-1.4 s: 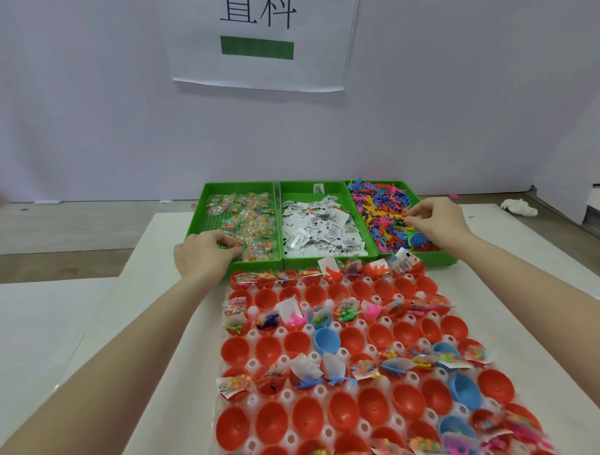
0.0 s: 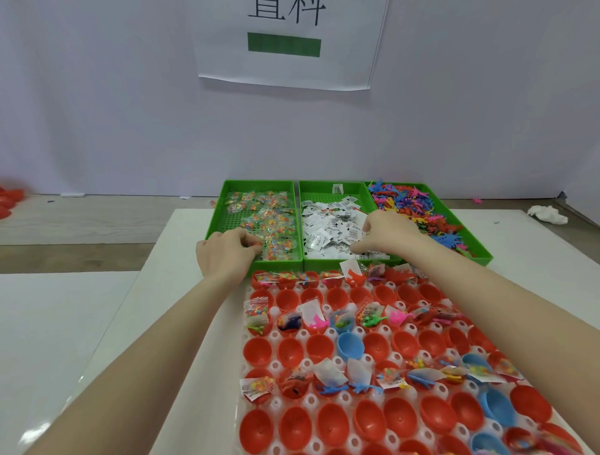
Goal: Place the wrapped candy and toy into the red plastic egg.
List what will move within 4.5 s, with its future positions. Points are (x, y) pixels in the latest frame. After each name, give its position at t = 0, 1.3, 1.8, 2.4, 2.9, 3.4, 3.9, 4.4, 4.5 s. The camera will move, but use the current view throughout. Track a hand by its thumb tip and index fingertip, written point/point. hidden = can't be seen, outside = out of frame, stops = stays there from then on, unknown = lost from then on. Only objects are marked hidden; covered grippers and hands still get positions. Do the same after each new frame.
green plastic toy: hidden hidden (423, 371) outside outside outside outside outside outside
small white printed sachet: hidden (352, 256) (326, 367) outside outside outside outside outside outside
left hand: (257, 236)/(255, 237) (340, 256)/(356, 250) (341, 379)/(365, 351) outside outside outside outside outside outside
right hand: (350, 243)/(369, 244) (351, 231)/(325, 240) (372, 301)/(303, 293) (347, 399)/(309, 328) (297, 431)/(246, 355) outside outside outside outside

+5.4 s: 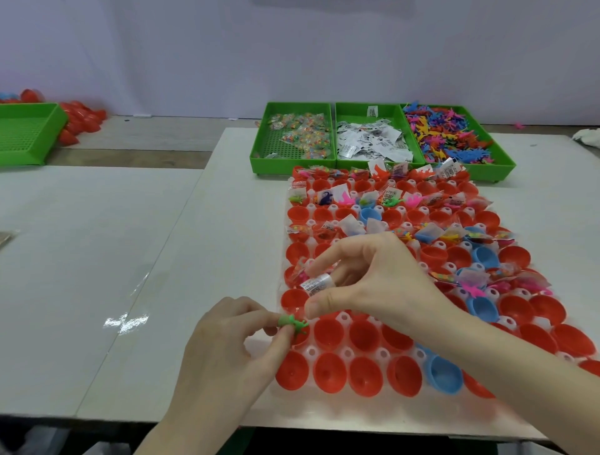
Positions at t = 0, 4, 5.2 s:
left hand: (306, 333)/(302, 345) (280, 168)/(274, 163) (304, 138)/(298, 160)
right hand: (294, 316)/(303, 281) (382, 191)/(383, 193) (441, 121)/(430, 120)

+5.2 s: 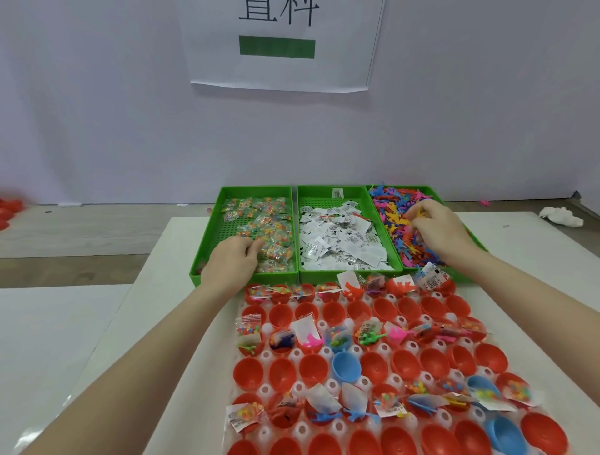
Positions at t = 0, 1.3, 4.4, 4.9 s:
left hand: (261, 237)/(254, 263) (237, 223)/(238, 220) unknown
right hand: (413, 217)/(401, 216) (358, 219)/(365, 238) unknown

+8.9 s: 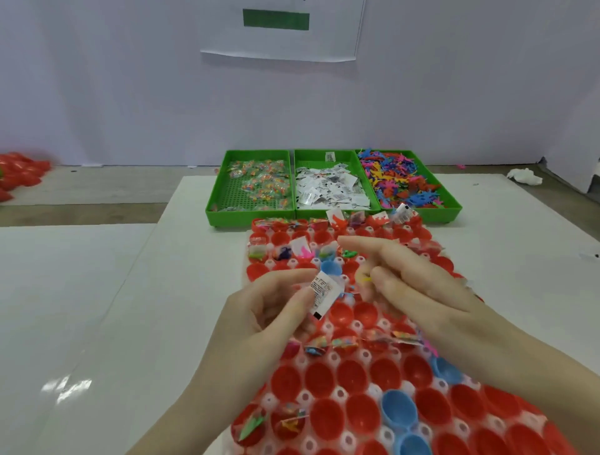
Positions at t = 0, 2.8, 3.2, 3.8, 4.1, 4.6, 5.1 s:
left hand: (317, 295)/(336, 278) (255, 191)/(258, 200) (278, 204)/(264, 195) (250, 179)/(249, 185) (251, 185)/(250, 182) (251, 188)/(254, 186) (250, 189)/(254, 187)

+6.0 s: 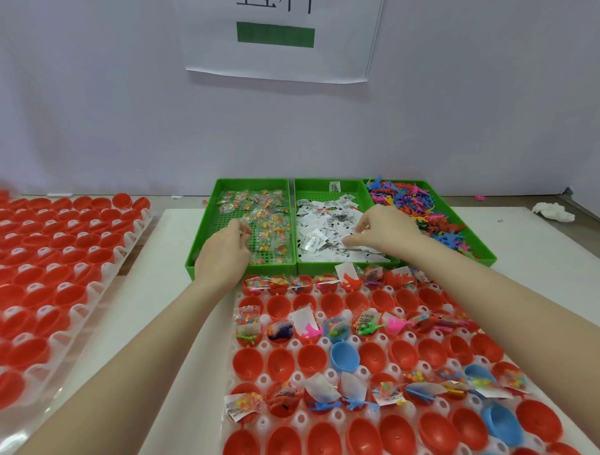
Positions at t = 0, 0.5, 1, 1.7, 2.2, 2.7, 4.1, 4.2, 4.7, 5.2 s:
small white printed sachet: hidden (356, 215) (342, 310) (390, 412) outside outside outside hidden hidden hidden
left hand: (243, 230)/(247, 227) (249, 228)/(245, 226) (330, 281)/(355, 286) (379, 388)/(410, 394) outside outside (258, 299)/(262, 301) (249, 247)/(254, 239) (271, 246)/(249, 226) (259, 241)/(247, 220)
right hand: (341, 239)/(357, 234) (351, 207)/(358, 223) (330, 321)/(357, 315) (433, 384)/(384, 352) outside outside outside outside (447, 251)/(451, 258) (402, 241)/(412, 246)

